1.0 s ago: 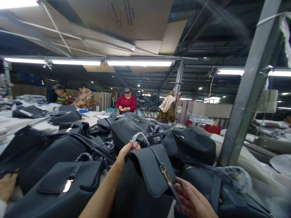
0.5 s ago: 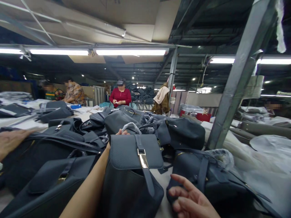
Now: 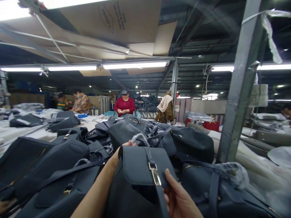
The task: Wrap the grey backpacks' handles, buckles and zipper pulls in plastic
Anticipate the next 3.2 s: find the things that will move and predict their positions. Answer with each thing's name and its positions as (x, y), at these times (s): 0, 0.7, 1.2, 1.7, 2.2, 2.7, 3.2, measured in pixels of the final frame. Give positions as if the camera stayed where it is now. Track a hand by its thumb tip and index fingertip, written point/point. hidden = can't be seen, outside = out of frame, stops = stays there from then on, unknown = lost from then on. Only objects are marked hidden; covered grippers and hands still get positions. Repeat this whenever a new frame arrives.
grey backpack with gold buckle: (140, 183) (134, 174) (132, 174) (130, 175) (130, 179) (129, 180) (125, 180)
left hand: (135, 141)/(131, 149) (128, 177)/(131, 172) (126, 180)/(129, 176) (126, 174)/(131, 179) (122, 167)/(124, 175) (121, 180)/(127, 181) (119, 180)/(120, 192)
right hand: (163, 171)/(158, 189) (145, 169)/(142, 164) (143, 167)/(139, 166) (138, 166)/(133, 169) (138, 169)/(131, 171) (138, 170)/(132, 174) (125, 177)/(116, 186)

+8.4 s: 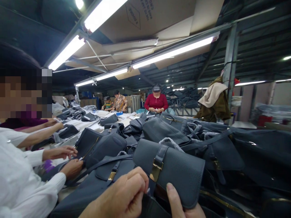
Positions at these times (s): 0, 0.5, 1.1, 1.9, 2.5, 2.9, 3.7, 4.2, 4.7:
grey backpack with gold buckle: (164, 185) (179, 198) (185, 208) (169, 195) (172, 201) (175, 201) (175, 185) (173, 173) (169, 169)

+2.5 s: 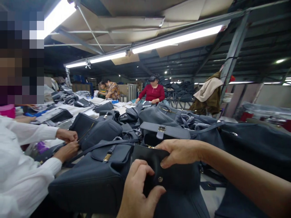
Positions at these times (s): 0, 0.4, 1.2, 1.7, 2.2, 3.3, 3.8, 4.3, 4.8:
grey backpack with gold buckle: (164, 176) (167, 176) (167, 164) (166, 154) (162, 151) (162, 150) (161, 149) stops
left hand: (155, 184)/(153, 181) (155, 175)/(157, 182) (172, 175)/(188, 171) (194, 144)/(200, 149) (192, 144)/(200, 150) (185, 149)/(190, 157) stops
right hand: (167, 169)/(159, 167) (168, 167)/(162, 165) (191, 137)/(186, 141) (201, 141)/(192, 140) (204, 147)/(198, 146) (194, 154)/(197, 155) (195, 156)/(197, 158) (197, 154)/(200, 158) (197, 154)/(197, 155)

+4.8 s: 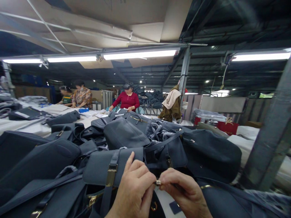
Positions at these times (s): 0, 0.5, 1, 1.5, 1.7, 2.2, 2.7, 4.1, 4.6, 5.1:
left hand: (150, 182)/(154, 192) (150, 182)/(154, 193) (144, 176)/(148, 183) (148, 178)/(153, 190) (148, 179)/(153, 191) (144, 175)/(149, 183) (149, 178)/(152, 188) (152, 177)/(151, 191) (148, 177)/(150, 191) (146, 180)/(151, 190)
right hand: (161, 186)/(162, 190) (161, 180)/(165, 189) (162, 177)/(161, 182) (159, 180)/(162, 189) (161, 178)/(166, 190) (159, 177)/(158, 186) (162, 178)/(162, 186) (154, 176)/(152, 180) (154, 178)/(152, 182) (158, 179)/(158, 187)

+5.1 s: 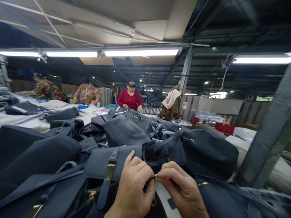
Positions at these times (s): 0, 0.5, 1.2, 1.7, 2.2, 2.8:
left hand: (148, 176)/(153, 186) (150, 177)/(153, 189) (147, 177)/(150, 186) (146, 178)/(147, 187) (147, 179)/(145, 186) (148, 182)/(146, 189)
right hand: (160, 176)/(160, 183) (163, 177)/(163, 188) (162, 175)/(161, 186) (160, 176)/(160, 187) (159, 177)/(159, 189) (158, 185)/(154, 190)

